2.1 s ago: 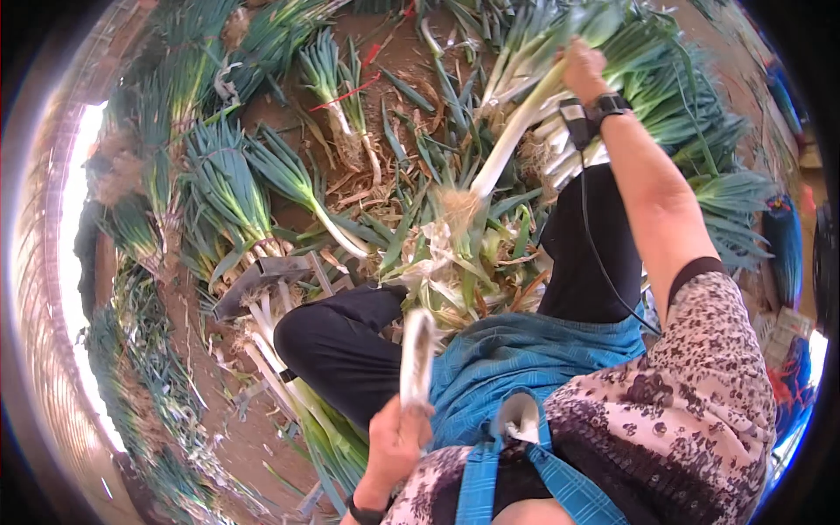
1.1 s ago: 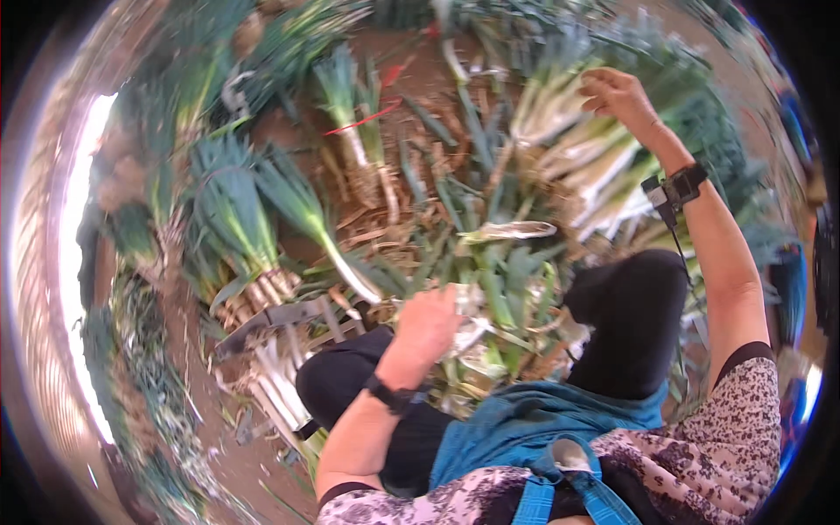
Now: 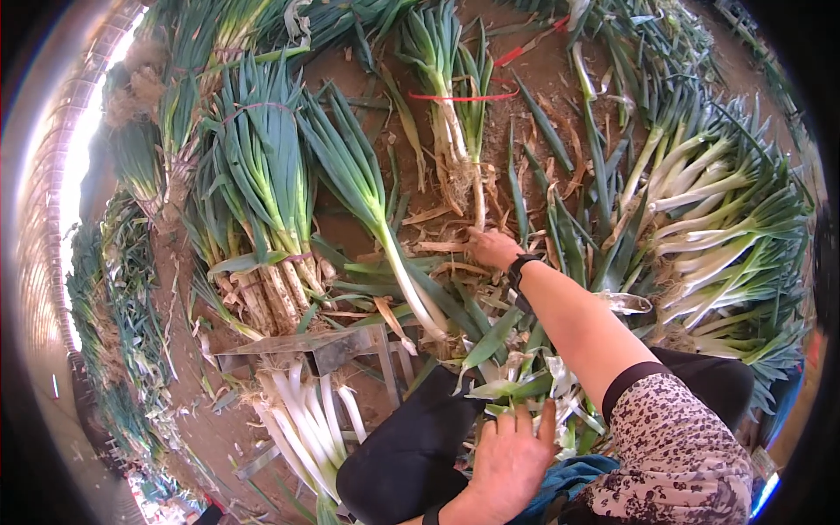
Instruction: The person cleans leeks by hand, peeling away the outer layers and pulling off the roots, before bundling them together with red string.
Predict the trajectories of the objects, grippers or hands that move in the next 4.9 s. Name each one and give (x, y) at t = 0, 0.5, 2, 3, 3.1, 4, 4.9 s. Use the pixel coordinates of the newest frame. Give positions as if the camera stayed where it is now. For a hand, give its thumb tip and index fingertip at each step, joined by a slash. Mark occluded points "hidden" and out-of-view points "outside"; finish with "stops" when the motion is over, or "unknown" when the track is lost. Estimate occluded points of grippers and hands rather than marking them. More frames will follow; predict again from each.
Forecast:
slender leek: (475, 147) (524, 175) (596, 335) (617, 317) (613, 310) (673, 250) (658, 310)
left hand: (541, 444)/(543, 403) (558, 418)/(550, 374) (592, 338)/(595, 338) (596, 304)/(599, 316) (582, 348)/(580, 355) (659, 316)/(662, 315) (613, 420)/(624, 418)
right hand: (471, 244)/(471, 229) (554, 272)/(561, 266) (628, 401)/(636, 394) (654, 317)/(646, 321) (658, 310)/(650, 311) (708, 291)/(696, 272) (685, 297)/(678, 288)

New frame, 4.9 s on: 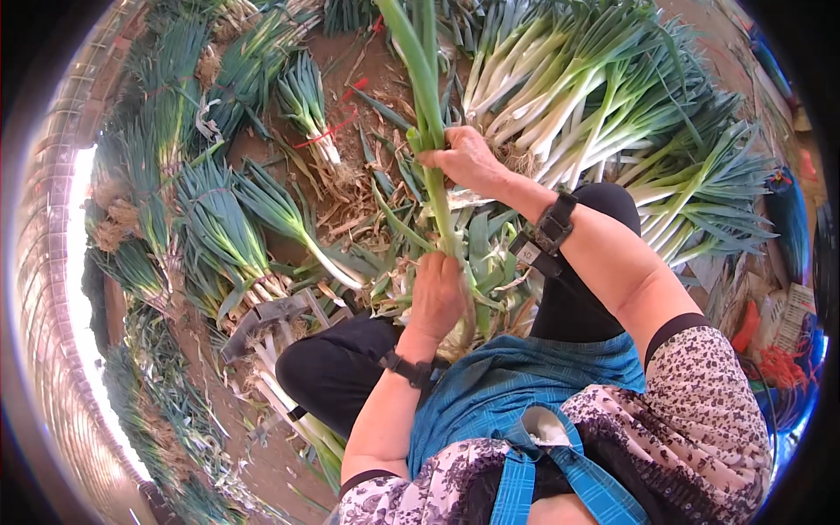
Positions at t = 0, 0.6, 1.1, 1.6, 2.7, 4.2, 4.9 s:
slender leek: (434, 177) (439, 180) (480, 143) (462, 164) (426, 178) (487, 157) (514, 143)
left hand: (455, 278)/(458, 271) (457, 252)/(433, 247) (493, 316)/(484, 326) (468, 240)/(452, 224) (453, 232)/(444, 230) (456, 266)/(498, 287) (480, 311)/(428, 267)
right hand: (425, 154)/(429, 153) (426, 128)/(428, 137) (476, 73)/(463, 87) (452, 92)/(435, 102) (397, 151)/(407, 142) (477, 77)/(476, 93) (529, 71)/(525, 85)

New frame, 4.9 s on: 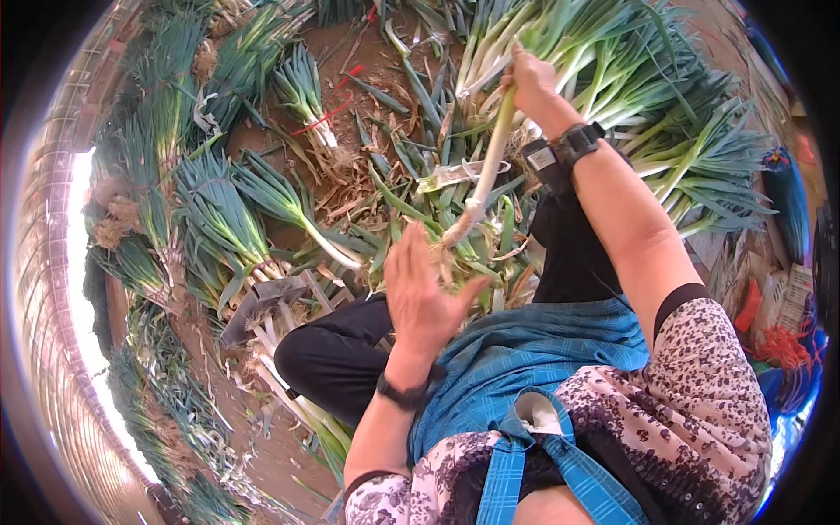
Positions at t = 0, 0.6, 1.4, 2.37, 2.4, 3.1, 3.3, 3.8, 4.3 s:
slender leek: (504, 115) (524, 116) hidden hidden hidden hidden hidden hidden hidden
small bunch of leeks: (308, 108) (308, 108) (308, 108) (308, 108) (308, 108) (307, 120) (313, 116) (335, 135) (351, 147)
red string: (322, 119) (322, 119) (322, 119) (322, 119) (322, 119) (334, 153) (342, 168) (400, 229) (393, 251)
left hand: (476, 276)/(421, 231) (432, 208)/(446, 207) (421, 268)/(402, 243) (354, 255)/(353, 225) (359, 260)/(357, 232) (383, 253)/(371, 224) (389, 247)/(374, 227) (417, 240)/(422, 248) (417, 244)/(416, 247)
right hand: (515, 46)/(513, 59) (542, 53)/(537, 66) (525, 45)/(528, 50) (352, 141)/(341, 129) (348, 139)/(336, 124) (342, 166)/(349, 166) (358, 183)/(365, 183) (458, 317)/(461, 314) (445, 325)/(446, 320)

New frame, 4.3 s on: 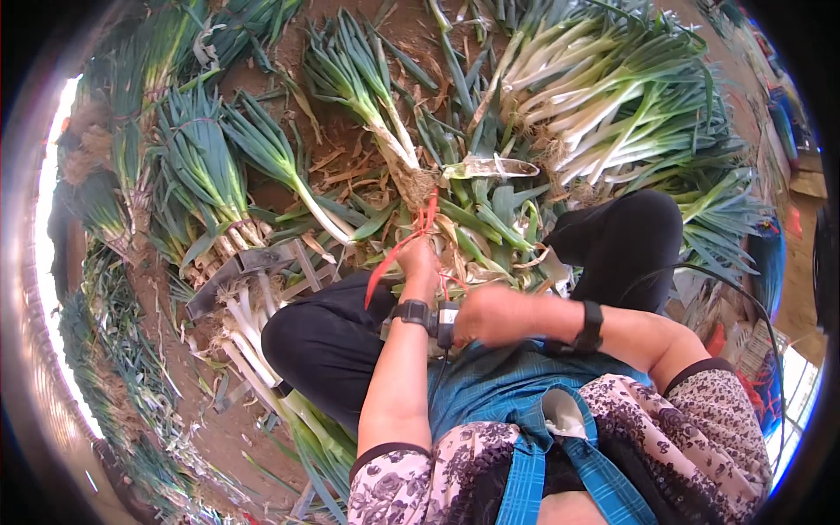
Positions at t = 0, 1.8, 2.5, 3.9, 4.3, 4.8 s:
thick leek: hidden hidden (390, 93) (460, 185) (492, 134) (472, 130)
left hand: (435, 231)/(435, 235) outside/(223, 520) (408, 195)/(416, 198) (437, 178)/(443, 176) (474, 263)/(473, 271) (469, 122)/(462, 125)
right hand: (468, 328)/(467, 322) (463, 200)/(470, 201) (432, 183)/(436, 179) (501, 177)/(505, 187) (478, 92)/(467, 106) (475, 92)/(457, 114)

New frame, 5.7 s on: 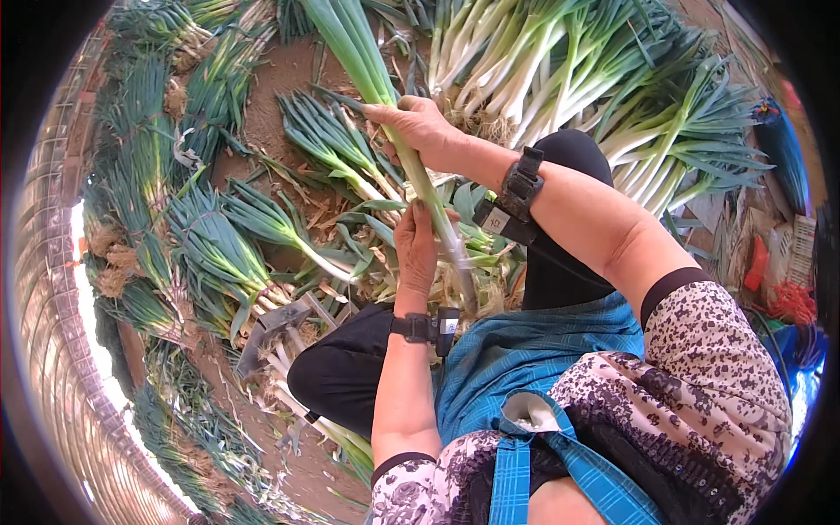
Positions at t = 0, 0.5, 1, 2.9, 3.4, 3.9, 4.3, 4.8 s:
small bunch of leeks: (341, 157) (341, 157) (341, 157) (341, 157) (341, 157) (350, 151) (386, 205) (405, 219)
thick leek: (406, 151) (442, 112) (437, 128) (626, 48) hidden hidden hidden hidden
leafy leek: hidden hidden hidden (342, 171) (342, 171) (352, 151) (368, 217) (400, 208)
left hand: (424, 201)/(443, 196) (440, 284)/(442, 285) (454, 207)/(448, 206) (486, 299)/(463, 279) (405, 216)/(409, 219) (410, 237)/(420, 247) (403, 212)/(415, 214) (415, 226)/(425, 232)
right hand: (369, 105)/(382, 117) (414, 32)/(425, 55) (405, 59)/(417, 75) (535, 21)/(539, 29) (424, 219)/(439, 211) (435, 228)/(443, 223) (483, 341)/(495, 327) (418, 199)/(425, 204)

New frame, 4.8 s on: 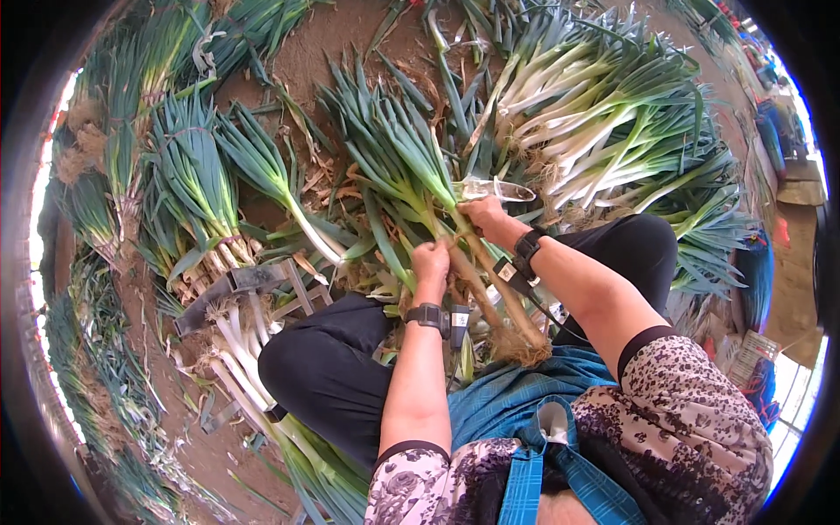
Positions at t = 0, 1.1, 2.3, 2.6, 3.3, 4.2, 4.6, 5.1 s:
small bunch of leeks: (427, 220) (427, 186) stops
leafy leek: (453, 210) (520, 175) (535, 152) (536, 163) (550, 152) (528, 159) (526, 167) (531, 170)
left hand: (434, 231)/(440, 241) (495, 174)/(505, 180) (509, 175)/(515, 174) (514, 203)/(522, 195) (467, 271)/(467, 282) (496, 226)/(484, 212) (506, 221)/(502, 221) (510, 220)/(500, 215)
right hand: (452, 207)/(454, 214) (506, 165)/(501, 172) (519, 116)/(509, 123) (517, 126)/(511, 129) (558, 90)/(532, 98) (502, 139)/(503, 105) (491, 141)/(515, 118) (495, 142)/(518, 123)

